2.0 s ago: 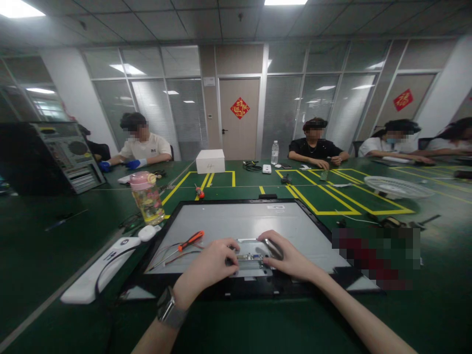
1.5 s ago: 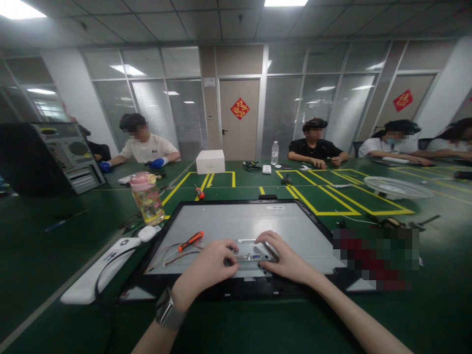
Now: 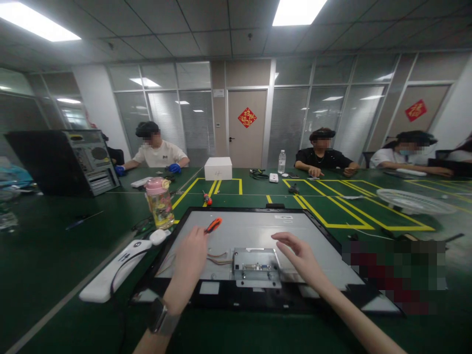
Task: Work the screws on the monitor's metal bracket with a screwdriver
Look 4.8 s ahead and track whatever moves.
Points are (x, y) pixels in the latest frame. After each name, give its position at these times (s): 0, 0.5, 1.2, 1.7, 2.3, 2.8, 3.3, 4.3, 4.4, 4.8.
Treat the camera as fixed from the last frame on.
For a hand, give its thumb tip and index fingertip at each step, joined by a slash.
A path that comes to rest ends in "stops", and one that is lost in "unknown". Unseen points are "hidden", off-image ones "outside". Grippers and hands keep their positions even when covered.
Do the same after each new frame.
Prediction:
orange and black screwdriver: (209, 229) (283, 229) (283, 236) (278, 243) (274, 248) (278, 244) (280, 248) (283, 249) (282, 248) (281, 252)
left hand: (206, 237)/(210, 238) (249, 232)/(253, 236) (237, 240)/(242, 244) stops
right hand: (276, 242)/(272, 240) (281, 219)/(283, 208) (280, 227)/(283, 216) (276, 237)/(279, 223) (278, 240)/(278, 231) (285, 233)/(276, 226) (288, 233)/(280, 232) (284, 236)/(281, 234) (286, 234)/(279, 230) (284, 236)/(279, 235)

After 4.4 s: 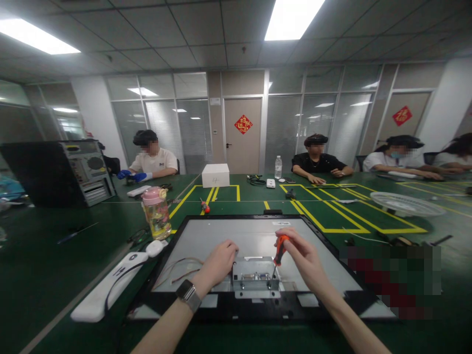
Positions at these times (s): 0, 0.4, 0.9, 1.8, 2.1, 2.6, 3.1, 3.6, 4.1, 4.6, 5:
orange and black screwdriver: (278, 257) (277, 260) (267, 253) (273, 253) (270, 253) (272, 252) stops
right hand: (283, 241)/(277, 238) (281, 244)/(277, 242) (268, 234)/(259, 234) (272, 237)/(270, 232) (274, 235)/(266, 233) (276, 233)/(268, 230) (276, 231)/(266, 229) (276, 233)/(268, 233) (273, 234)/(268, 229) (272, 236)/(268, 230) (278, 232)/(270, 226)

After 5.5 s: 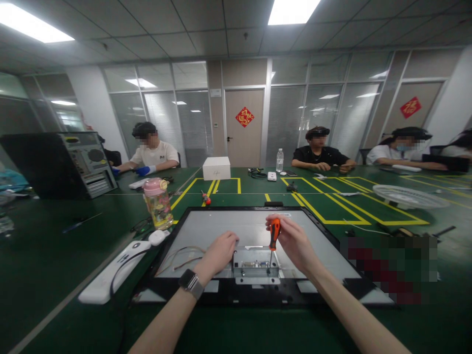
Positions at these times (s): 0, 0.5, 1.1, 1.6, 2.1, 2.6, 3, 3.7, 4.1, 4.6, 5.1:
right hand: (280, 220)/(271, 219) (275, 227)/(277, 223) (275, 225)/(271, 226) (277, 223)/(272, 224) (276, 224)/(272, 223) (276, 223)/(267, 218) (277, 223)/(268, 218) (272, 226)/(272, 224) (275, 223)/(270, 222) stops

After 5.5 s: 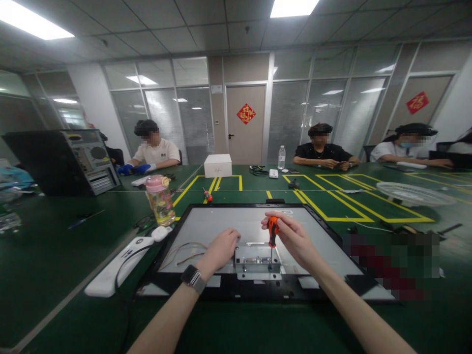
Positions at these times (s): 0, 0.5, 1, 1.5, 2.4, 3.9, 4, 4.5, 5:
right hand: (277, 220)/(267, 214) (274, 223)/(271, 220) (276, 221)/(271, 216) (276, 221)/(271, 216) (272, 225)/(272, 220) (281, 219)/(275, 222) (280, 221)/(276, 224) (279, 221)/(275, 223) (280, 219)/(273, 221)

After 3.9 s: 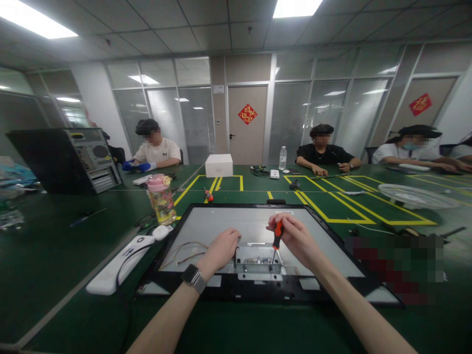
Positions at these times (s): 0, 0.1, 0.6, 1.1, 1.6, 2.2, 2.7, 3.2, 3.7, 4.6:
right hand: (282, 220)/(276, 223) (281, 221)/(277, 225) (280, 222)/(276, 224) (282, 219)/(274, 222) (273, 226)/(273, 222) (279, 221)/(271, 217) (280, 220)/(274, 223) (276, 224)/(275, 223) stops

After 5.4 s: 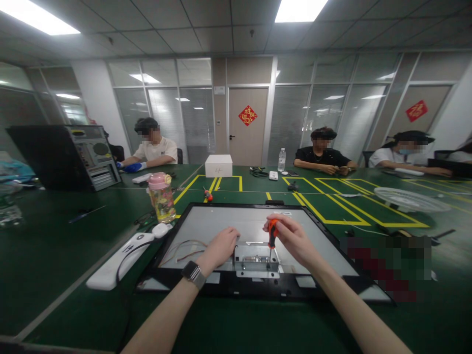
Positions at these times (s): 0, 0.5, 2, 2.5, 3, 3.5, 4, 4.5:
right hand: (276, 222)/(267, 220) (274, 222)/(269, 214) (277, 219)/(272, 217) (278, 219)/(270, 217) (278, 218)/(268, 217) (279, 217)/(271, 219) (281, 215)/(273, 213) (284, 219)/(273, 212)

